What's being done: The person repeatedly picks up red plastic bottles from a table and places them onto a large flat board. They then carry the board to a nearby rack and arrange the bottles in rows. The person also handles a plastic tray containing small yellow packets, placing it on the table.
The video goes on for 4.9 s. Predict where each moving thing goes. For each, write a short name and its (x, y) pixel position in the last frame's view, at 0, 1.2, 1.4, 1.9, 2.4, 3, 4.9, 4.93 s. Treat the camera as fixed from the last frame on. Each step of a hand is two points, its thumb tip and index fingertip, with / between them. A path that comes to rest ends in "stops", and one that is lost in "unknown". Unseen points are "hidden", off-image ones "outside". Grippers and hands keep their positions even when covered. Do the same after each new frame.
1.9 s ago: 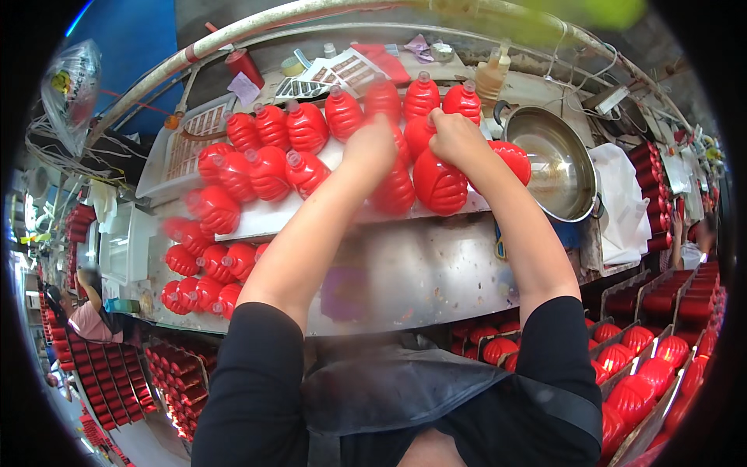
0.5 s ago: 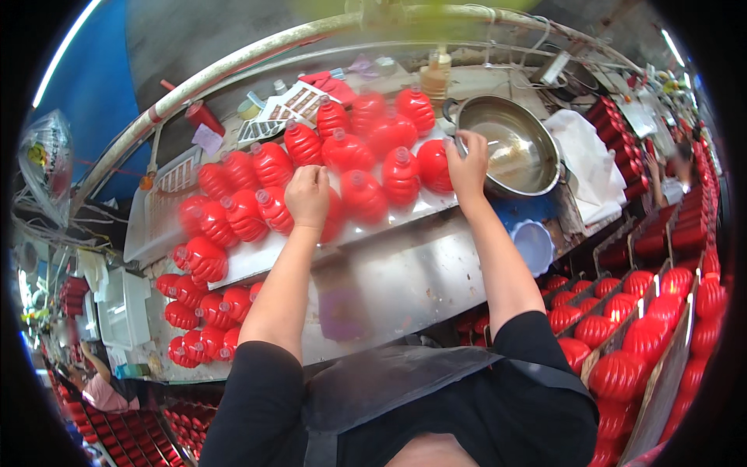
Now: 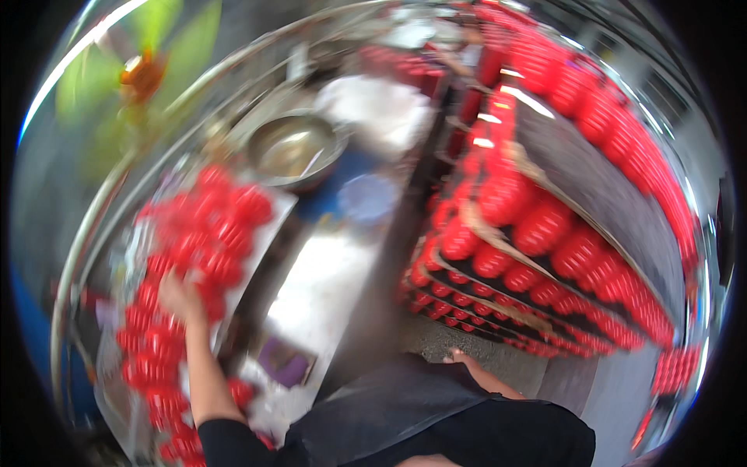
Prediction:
bunch of red plastic bottles: hidden (554, 81) (554, 81) (554, 81) (525, 70) (547, 78) (458, 431) (440, 440)
left hand: (185, 275)/(175, 269) (586, 211)/(586, 209) (590, 216)/(592, 213) (597, 69)/(582, 49) (539, 31)/(531, 25) (582, 69)/(571, 58) (486, 448)/(500, 431) (465, 455)/(473, 442)
right hand: (446, 358)/(452, 351) (584, 437)/(594, 434) (658, 377)/(667, 372) (676, 178)/(676, 168) (654, 134)/(653, 134) (648, 135)/(653, 141) unknown

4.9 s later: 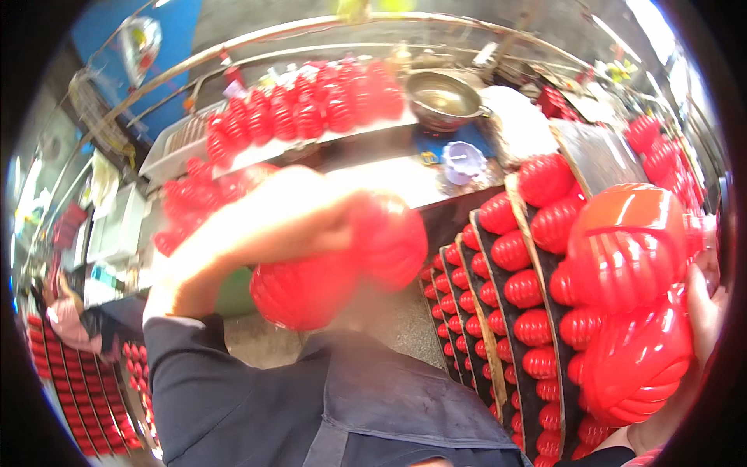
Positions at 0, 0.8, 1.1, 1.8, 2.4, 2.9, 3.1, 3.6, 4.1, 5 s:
bunch of red plastic bottles: (338, 259) (210, 300) (208, 298) (229, 286) (198, 279) (193, 263) (189, 259) (142, 256) (136, 216) (168, 199)
bunch of red plastic bottles: hidden (314, 166) (286, 161) (276, 149) (283, 217) (276, 227) (272, 229) (280, 224) stops
left hand: (341, 217)/(359, 201) (208, 289)/(204, 280) (206, 289)/(202, 281) (217, 279)/(213, 275) (191, 261)/(185, 260) (187, 242)/(182, 244) (184, 243)/(179, 242) (128, 250)/(127, 248) (136, 196)/(131, 201) (164, 179)/(162, 186)

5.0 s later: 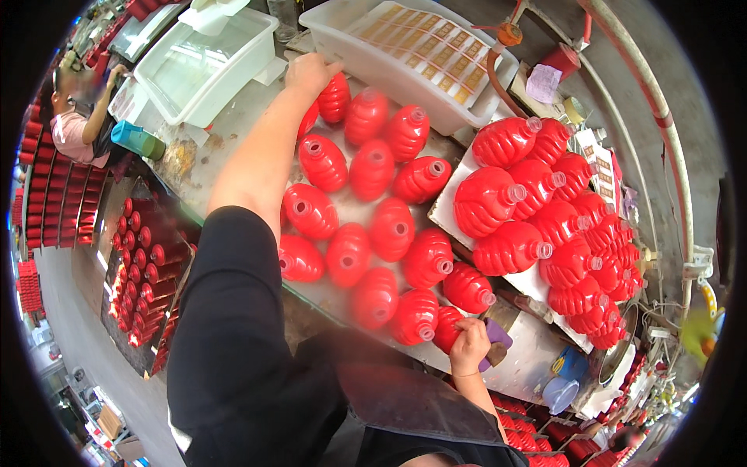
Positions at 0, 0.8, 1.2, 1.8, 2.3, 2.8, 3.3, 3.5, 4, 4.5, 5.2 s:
red ribbed plastic bottle: (299, 258) (299, 258) (299, 258) (298, 247) (299, 234) stops
red ribbed plastic bottle: (262, 207) (262, 207) (262, 207) (262, 207) (262, 207) (262, 207) (262, 207) (257, 198) (282, 169) stops
left hand: (338, 65)/(323, 67) (321, 114)/(332, 127) (268, 150)/(271, 137) (267, 235)/(282, 224) (273, 219)/(293, 211) (322, 246)/(335, 240) (281, 241)/(278, 236) (253, 193)/(238, 189) (264, 173)/(253, 167) (356, 280)/(379, 273) (363, 293)/(394, 285)

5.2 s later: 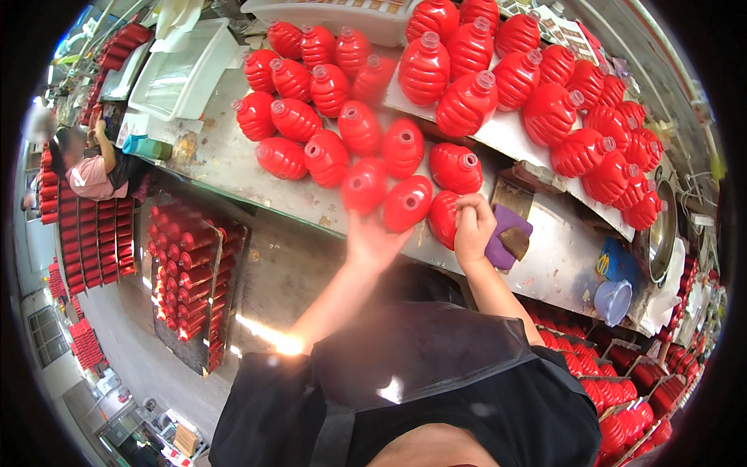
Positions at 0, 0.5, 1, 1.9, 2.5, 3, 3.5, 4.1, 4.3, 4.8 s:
bunch of red plastic bottles: (427, 210) (429, 209) (443, 218) hidden hidden hidden hidden hidden hidden hidden
red ribbed plastic bottle: (364, 186) (361, 183) (384, 207) hidden hidden hidden hidden hidden hidden hidden
left hand: (351, 199)/(386, 189) (339, 197)/(357, 193) (423, 267)/(424, 261) (619, 466)/(624, 466) (613, 462)/(618, 460) (603, 464)/(612, 463) stops
right hand: (465, 204)/(458, 201) (457, 208)/(452, 204) (494, 309)/(504, 292) outside unknown

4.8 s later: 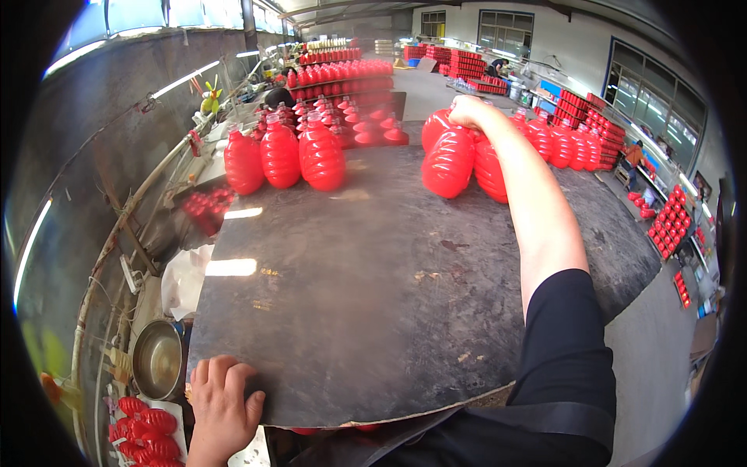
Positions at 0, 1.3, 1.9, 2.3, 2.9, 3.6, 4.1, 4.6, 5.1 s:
bunch of red plastic bottles: (467, 156) (523, 246) (522, 243) (523, 244) (521, 246) (526, 233) (525, 233) outside outside
bunch of red plastic bottles: (281, 156) (271, 157) (277, 161) (289, 166) (291, 164) (205, 256) outside outside hidden
left hand: (263, 396)/(248, 374) (227, 123)/(221, 124) (273, 120)/(260, 118) (298, 114)/(309, 99) (305, 127)/(310, 125) (183, 124)/(193, 110) unknown
right hand: (455, 122)/(459, 120) (521, 190)/(519, 171) (531, 189)/(525, 174) (534, 188)/(526, 174) (531, 179)/(524, 163) (525, 168)/(516, 142) (502, 177)/(489, 149) (130, 458)/(110, 445) unknown

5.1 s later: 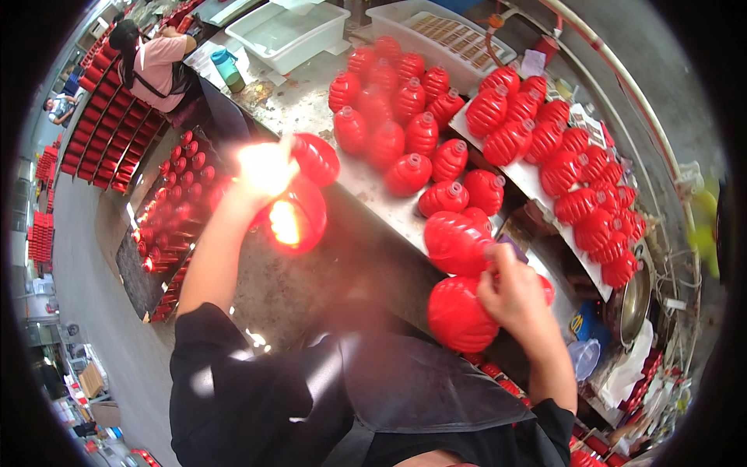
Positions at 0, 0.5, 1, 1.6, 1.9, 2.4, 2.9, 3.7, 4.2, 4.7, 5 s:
bunch of red plastic bottles: (473, 284) (393, 218) (351, 177) (307, 144) (313, 150) (336, 159) hidden hidden hidden hidden hidden
bunch of red plastic bottles: (286, 193) (288, 94) (304, 89) (305, 95) stops
red ribbed plastic bottle: hidden hidden hidden hidden (296, 147) (324, 145) (332, 154) (341, 158) stops
red ribbed plastic bottle: hidden hidden hidden hidden hidden (348, 172) (350, 173) (398, 202) (375, 187) (373, 204) (372, 203)
left hand: (287, 161)/(289, 145) (302, 73)/(307, 65) (317, 72)/(322, 57) (270, 77)/(273, 74) (263, 133)/(268, 131) (350, 174)/(315, 155) (346, 166)/(318, 162) (353, 197)/(321, 178) (361, 194)/(380, 197) (351, 184)/(369, 189) (353, 184)/(370, 187)
right hand: (487, 272)/(491, 256) (396, 230)/(396, 213) (354, 180)/(354, 162) (307, 126)/(313, 118) (306, 135)/(315, 126) (328, 143)/(338, 137) (349, 158)/(354, 151) (409, 184)/(410, 181) (364, 172)/(365, 170) (418, 170)/(417, 149) (415, 168)/(421, 157)

